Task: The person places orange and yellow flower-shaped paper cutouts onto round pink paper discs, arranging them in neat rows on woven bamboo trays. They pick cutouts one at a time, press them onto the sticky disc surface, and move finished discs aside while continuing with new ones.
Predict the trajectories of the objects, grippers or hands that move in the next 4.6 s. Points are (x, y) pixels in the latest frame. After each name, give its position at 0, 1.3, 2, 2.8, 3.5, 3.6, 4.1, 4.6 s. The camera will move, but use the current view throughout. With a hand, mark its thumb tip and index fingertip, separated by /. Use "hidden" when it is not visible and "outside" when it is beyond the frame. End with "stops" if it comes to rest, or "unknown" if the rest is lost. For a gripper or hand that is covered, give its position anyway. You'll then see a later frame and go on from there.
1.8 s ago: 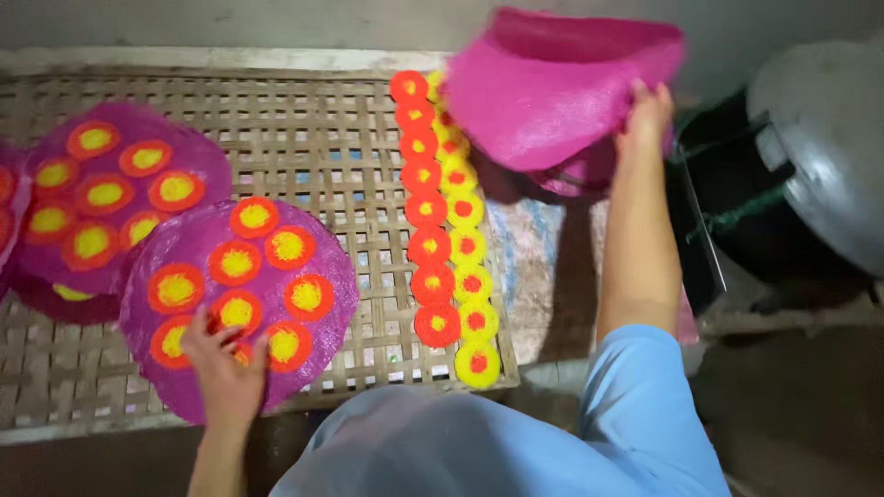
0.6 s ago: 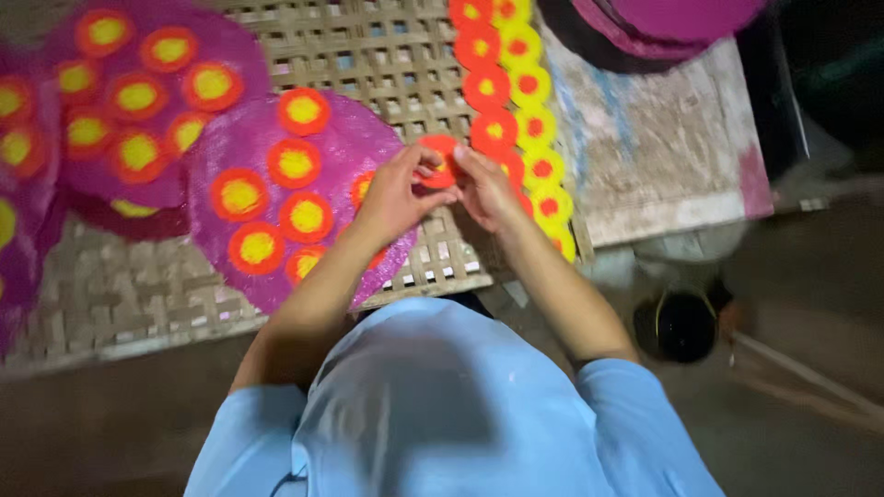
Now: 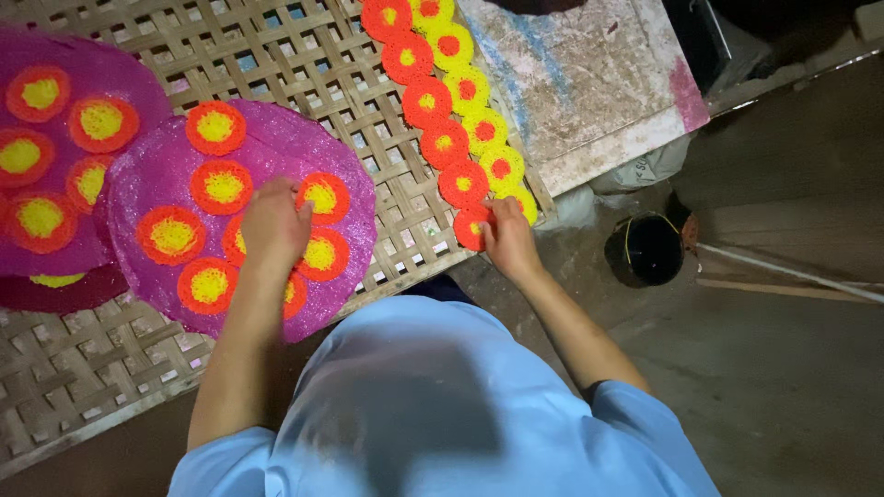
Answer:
orange cutout with yellow center: (322, 197) outside stops
orange cutout with yellow center: (215, 127) (217, 128) (261, 100) outside outside stops
orange cutout with yellow center: (221, 186) (221, 186) (221, 186) (226, 187) (325, 4) (327, 1) outside outside
orange cutout with yellow center: (238, 239) (238, 239) (238, 239) (238, 239) (238, 239) (257, 232) (266, 232) (337, 48)
left hand: (309, 205)/(293, 183) (206, 128)/(175, 104) (261, 90)/(235, 76) (212, 192)/(197, 190) (271, 228)/(247, 196) (264, 242)/(246, 211) (280, 238)/(263, 234) (179, 244)/(118, 237)
right hand: (482, 224)/(484, 203) outside (260, 68)/(254, 88) outside outside outside (309, 160)/(320, 178) (336, 38)/(325, 25)

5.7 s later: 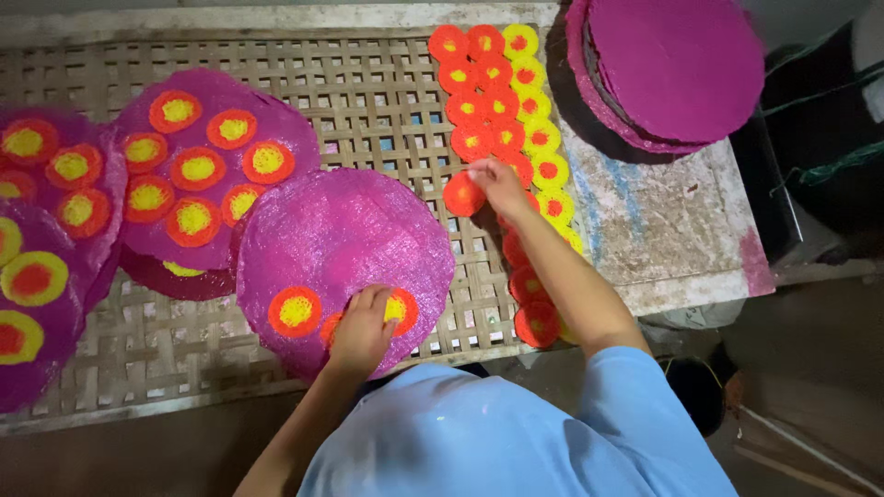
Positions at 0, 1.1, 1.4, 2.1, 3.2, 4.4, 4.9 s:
pink round mesh sheet: (345, 272) (345, 272) (345, 272) (345, 272) (345, 272) (578, 85) (663, 50)
orange cutout with yellow center: (464, 195) (477, 175) stops
orange cutout with yellow center: (396, 311) (474, 217) (476, 210) stops
orange cutout with yellow center: (294, 312) (302, 308) (299, 311) (452, 289) (489, 248) stops
orange cutout with yellow center: (333, 331) (333, 331) (333, 331) (352, 334) (465, 316) (513, 293) (513, 293)
left hand: (396, 321)/(389, 287) (308, 302)/(281, 269) (297, 304)/(277, 280) (356, 343)/(345, 306) (434, 330)/(422, 306) (397, 303)/(379, 278) (377, 275)/(360, 256)
right hand: (466, 177)/(462, 164) (472, 213)/(474, 192) (483, 205)/(487, 180) (466, 278)/(459, 269) (468, 320)/(462, 307) (682, 51)/(686, 40) (731, 50)/(792, 52)

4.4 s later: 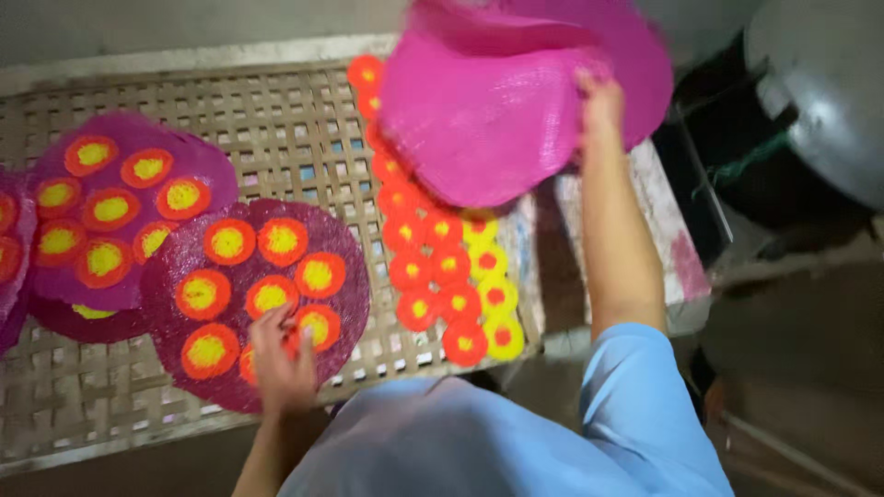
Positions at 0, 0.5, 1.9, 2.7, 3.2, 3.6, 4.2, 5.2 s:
pink round mesh sheet: (490, 104) (568, 72) stops
dark magenta round mesh sheet: (256, 304) (256, 304) (256, 304) (256, 304) (260, 290) (200, 251) (217, 268) (217, 268)
orange cutout with yellow center: (282, 240) (282, 240) (413, 367) hidden hidden hidden hidden (426, 347)
orange cutout with yellow center: (319, 275) (319, 275) (332, 280) (387, 210) (337, 81) (327, 67) (338, 79) (338, 79)
orange cutout with yellow center: (228, 242) (228, 242) (228, 242) (228, 242) (228, 242) (228, 242) (218, 181) (350, 110)
orange cutout with yellow center: (272, 298) (272, 298) (272, 298) (272, 298) (272, 298) (272, 298) (272, 298) (223, 250)
left hand: (306, 330)/(287, 306) (290, 304)/(271, 285) (313, 291)/(310, 262) (220, 255)/(189, 227) (147, 248)/(145, 244) (91, 196)/(63, 193) (217, 187)/(189, 163) (235, 258)/(221, 258)
right hand: (577, 66)/(582, 55) (630, 62)/(685, 60) (437, 360)/(448, 333) (376, 207)/(377, 194) (321, 63)/(325, 50) (281, 90)/(281, 52) (209, 157)/(206, 170) (265, 195)/(269, 209)

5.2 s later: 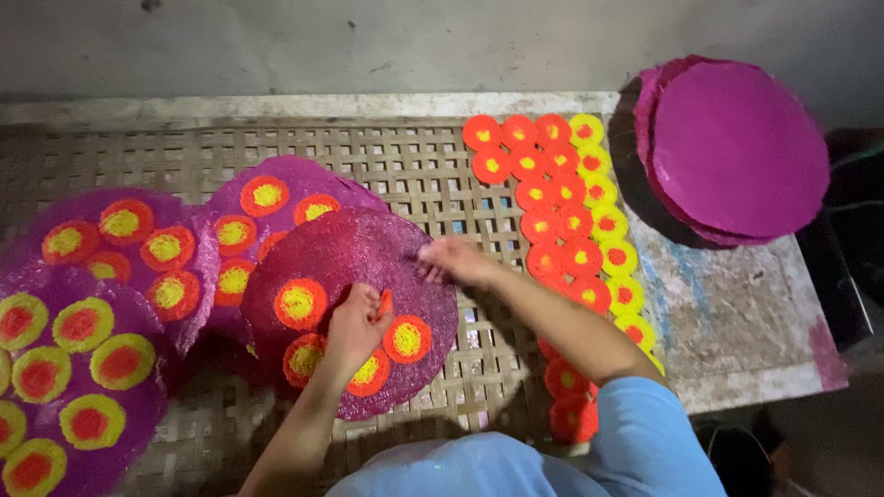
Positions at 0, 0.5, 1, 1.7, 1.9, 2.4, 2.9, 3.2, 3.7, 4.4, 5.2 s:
orange cutout with yellow center: (383, 304) (495, 199) (493, 194) (502, 200) stops
orange cutout with yellow center: (300, 302) (300, 304) (310, 299) (504, 232) (503, 231) (510, 235) stops
orange cutout with yellow center: (406, 338) (406, 338) (406, 338) (415, 346) (412, 352) (455, 359) (508, 269) (509, 271) (522, 292) stops
orange cutout with yellow center: (366, 371) (366, 371) (366, 371) (366, 371) (366, 371) (366, 371) (364, 378) (370, 381) (507, 323) (520, 306) (520, 306)
orange cutout with yellow center: (305, 360) (305, 360) (305, 360) (305, 360) (305, 360) (305, 360) (305, 360) (305, 360) (318, 362) (334, 369) (514, 357)
left hand: (389, 310)/(375, 308) (305, 316)/(274, 290) (309, 303)/(295, 298) (412, 347)/(409, 315) (405, 347)/(397, 327) (445, 369)/(434, 351) (361, 389)/(350, 353) (362, 389)/(353, 372) (334, 370)/(314, 342) (327, 360)/(312, 354) (341, 418)/(335, 385)
right hand: (421, 251)/(419, 262) (495, 184)/(495, 169) (489, 204)/(501, 169) (506, 229)/(513, 209) (511, 225)/(518, 202) (459, 342)/(450, 334) (513, 263)/(517, 243) (510, 286)/(514, 264) (507, 316)/(505, 305) (396, 367)/(395, 360) (524, 350)/(520, 339)

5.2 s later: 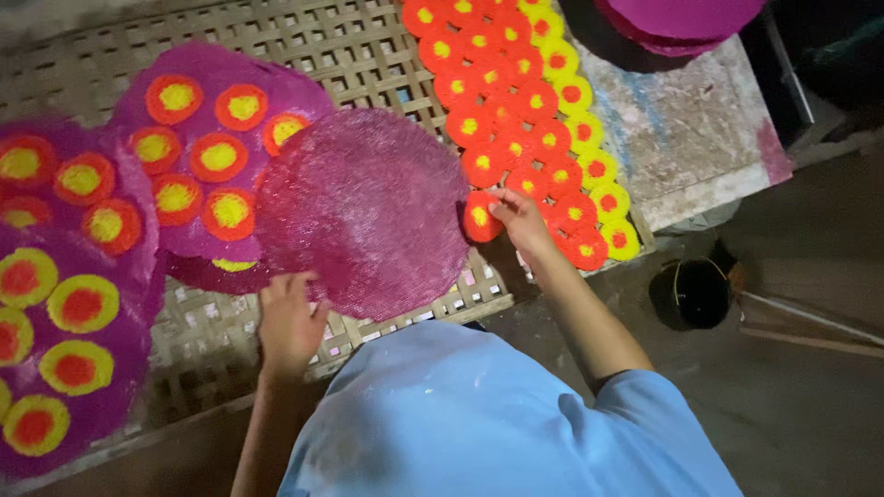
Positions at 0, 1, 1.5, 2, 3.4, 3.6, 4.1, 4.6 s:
dark magenta round mesh sheet: (363, 214) (351, 218) outside outside stops
orange cutout with yellow center: (482, 215) (484, 200) (485, 192) (485, 192) hidden hidden hidden hidden
orange cutout with yellow center: hidden hidden (275, 172) (275, 172) (505, 242) stops
orange cutout with yellow center: (286, 133) (286, 133) (286, 133) (286, 133) (286, 133) (286, 133) (340, 199) (510, 289)
left hand: (324, 304)/(309, 275) (278, 303)/(254, 284) (279, 302)/(252, 290) (273, 199)/(245, 178) (299, 217)/(298, 210) (325, 277)/(325, 255) (349, 205)/(337, 193) (366, 275)/(365, 254)
right hand: (491, 206)/(485, 197) (405, 134)/(404, 123) outside outside (504, 239)/(524, 213) (455, 232)/(467, 205) (388, 235)/(385, 220) (514, 282)/(520, 263)

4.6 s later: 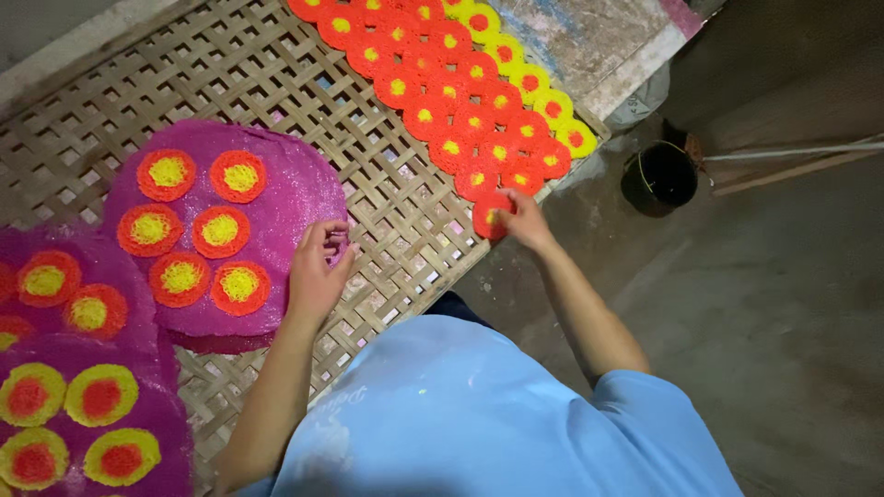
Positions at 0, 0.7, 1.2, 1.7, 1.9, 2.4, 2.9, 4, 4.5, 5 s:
orange cutout with yellow center: (492, 215) (490, 195) hidden hidden hidden hidden hidden hidden hidden hidden
orange cutout with yellow center: (238, 177) (238, 177) (208, 99) outside outside outside stops
orange cutout with yellow center: (166, 174) (166, 174) (130, 140) (142, 152) (146, 155) (239, 57) (254, 3) stops
orange cutout with yellow center: (221, 231) (221, 231) (221, 231) (221, 231) (221, 231) (221, 231) (217, 222) (273, 27) (287, 29) (287, 29)
orange cutout with yellow center: (149, 229) (149, 229) (149, 229) (149, 229) (149, 229) (149, 229) (149, 229) (109, 191) (234, 103) (316, 59)
left hand: (354, 246)/(345, 226) (217, 215)/(200, 205) (154, 168)/(128, 155) (144, 159)/(100, 164) (144, 164)/(118, 167) (228, 148)/(198, 133) (202, 229)/(182, 221) (113, 210)/(48, 205) (220, 140)/(174, 107) (163, 259)/(137, 247)
right hand: (493, 208)/(491, 189) (310, 193)/(295, 172) (210, 94)/(215, 87) outside outside (241, 47)/(230, 44) outside (282, 28)/outside (237, 90)/(225, 92) (322, 58)/(306, 36)

